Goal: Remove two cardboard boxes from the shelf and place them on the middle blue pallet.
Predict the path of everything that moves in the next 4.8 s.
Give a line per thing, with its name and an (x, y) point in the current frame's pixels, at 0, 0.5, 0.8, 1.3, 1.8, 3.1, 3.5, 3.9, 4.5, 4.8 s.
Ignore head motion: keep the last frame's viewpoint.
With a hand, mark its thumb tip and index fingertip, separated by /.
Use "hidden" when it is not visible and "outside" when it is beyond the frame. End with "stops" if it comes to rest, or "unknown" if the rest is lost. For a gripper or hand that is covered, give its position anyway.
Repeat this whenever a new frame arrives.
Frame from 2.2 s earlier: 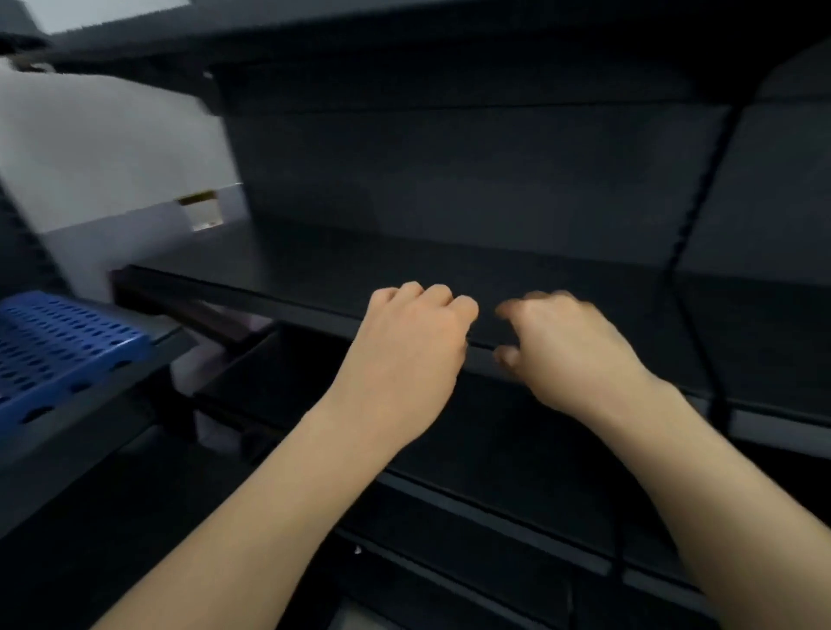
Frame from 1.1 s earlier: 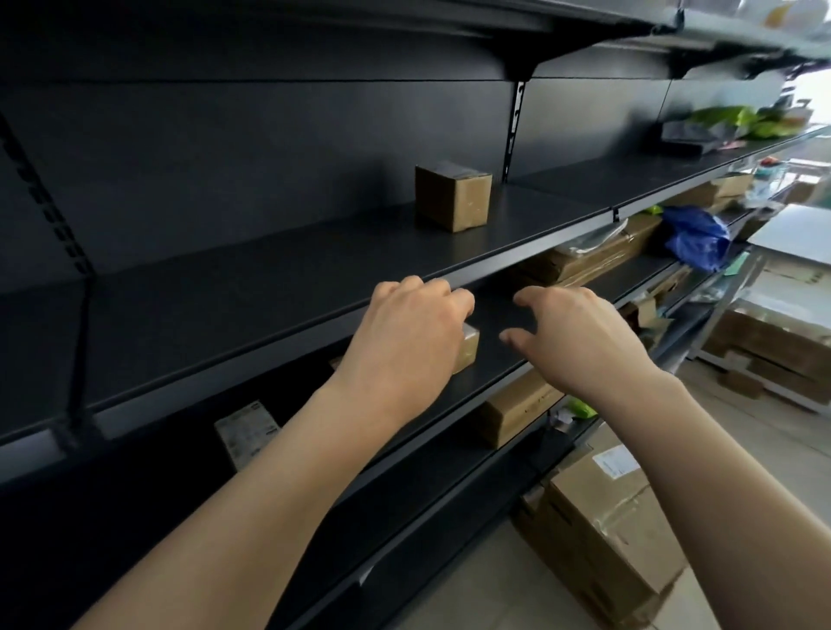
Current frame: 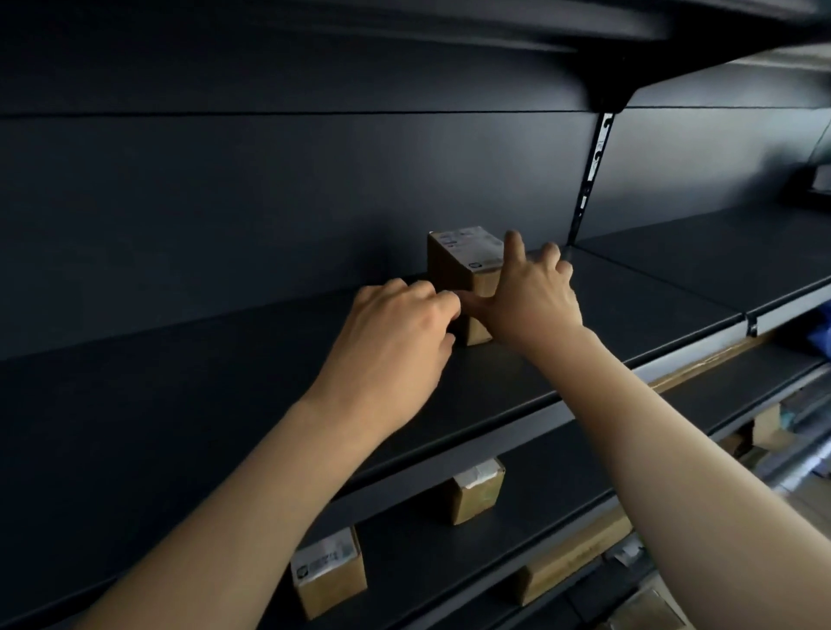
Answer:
cardboard box with white label: (467, 275) (499, 294) (614, 404) (607, 623) (462, 564) outside outside hidden hidden hidden
cardboard box with white label: (327, 572) (327, 572) (327, 572) (327, 572) (327, 572) outside hidden hidden hidden hidden
left hand: (461, 321)/(465, 303) (500, 379)/(497, 352) (645, 577)/(615, 520) outside (390, 628)/(343, 600) outside unknown
right hand: (446, 292)/(511, 230) (487, 314)/(545, 247) (640, 473)/(690, 333) outside/(664, 559) outside/(488, 518) outside/(440, 620) unknown

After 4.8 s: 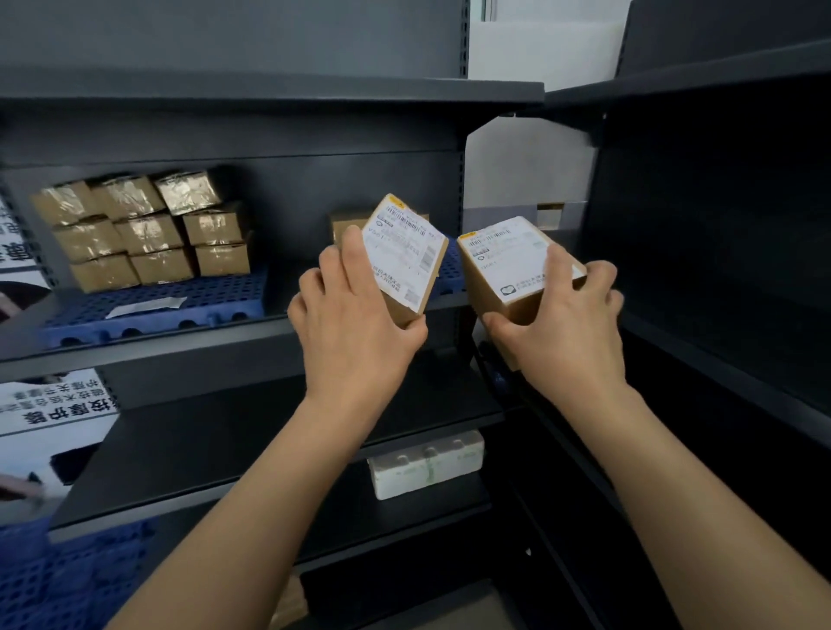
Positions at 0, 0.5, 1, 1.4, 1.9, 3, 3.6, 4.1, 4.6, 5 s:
cardboard box with white label: (513, 279) (501, 218) (477, 195) (464, 202) (454, 217) (439, 218) stops
cardboard box with white label: (400, 258) (411, 215) (410, 185) (406, 178) (398, 177) (345, 190) (353, 189) stops
left hand: (426, 313)/(353, 222) (428, 255)/(377, 181) (415, 220)/(389, 154) (409, 215)/(392, 152) (406, 209)/(399, 151) (354, 217)/(357, 161) (373, 218)/(370, 160) (373, 212)/(367, 160) (394, 234)/(407, 226) (413, 262)/(423, 252)
right hand: (488, 312)/(553, 242) (483, 241)/(528, 190) (462, 207)/(502, 174) (460, 195)/(491, 191) (462, 195)/(471, 214) (445, 186)/(466, 199) (412, 185)/(418, 188) (411, 186)/(414, 189) (423, 219)/(428, 216) (455, 258)/(461, 248)

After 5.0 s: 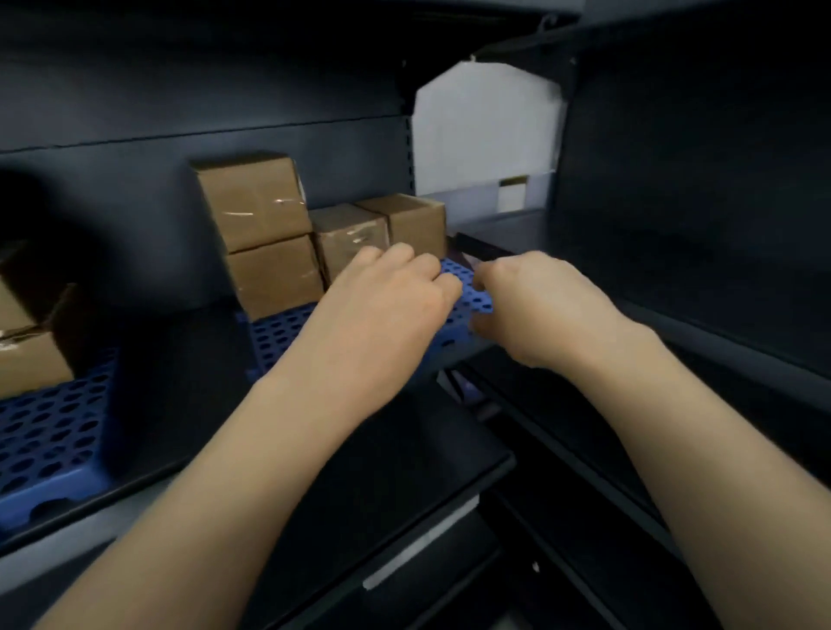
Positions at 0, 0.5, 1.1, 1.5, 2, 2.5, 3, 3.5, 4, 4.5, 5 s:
left hand: (406, 329)/(427, 313) outside unknown
right hand: (475, 306)/(476, 283) outside unknown

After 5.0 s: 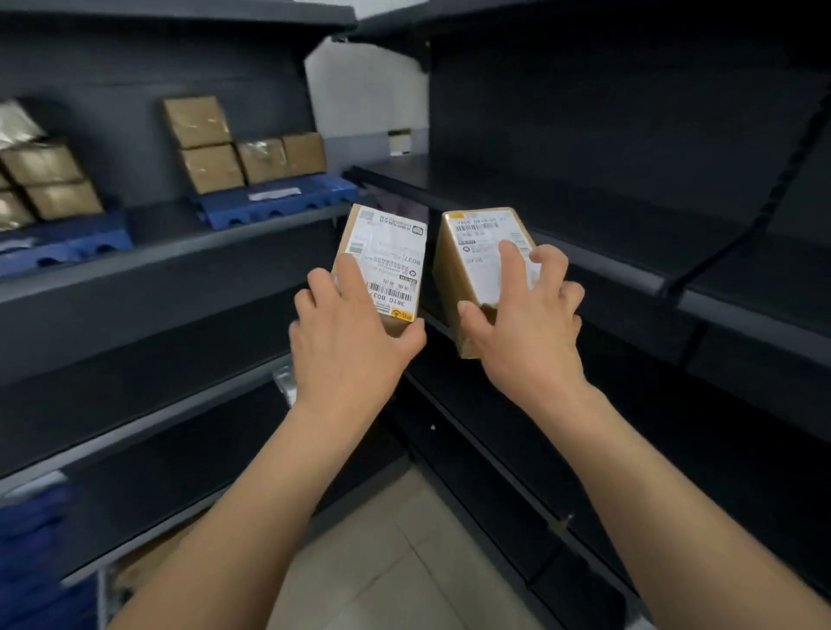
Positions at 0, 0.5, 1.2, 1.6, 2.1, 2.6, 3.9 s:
cardboard box with barcode label: (383, 266) (302, 165) (261, 119) (255, 105) (248, 108) stops
tape-wrapped cardboard box with label: (484, 270) (382, 156) (327, 113) (320, 92) (308, 89) (296, 99) (290, 103)
left hand: (423, 317)/(348, 254) (337, 206)/(265, 134) (287, 157)/(253, 93) (280, 131)/(260, 74) (267, 129)/(267, 82) (269, 132)/(270, 89) (244, 126)/(240, 94)
right hand: (464, 297)/(505, 237) (370, 172)/(396, 125) (327, 110)/(348, 93) (323, 82)/(339, 78) (319, 71)/(324, 81) (310, 72)/(308, 100) (297, 84)/(307, 84)

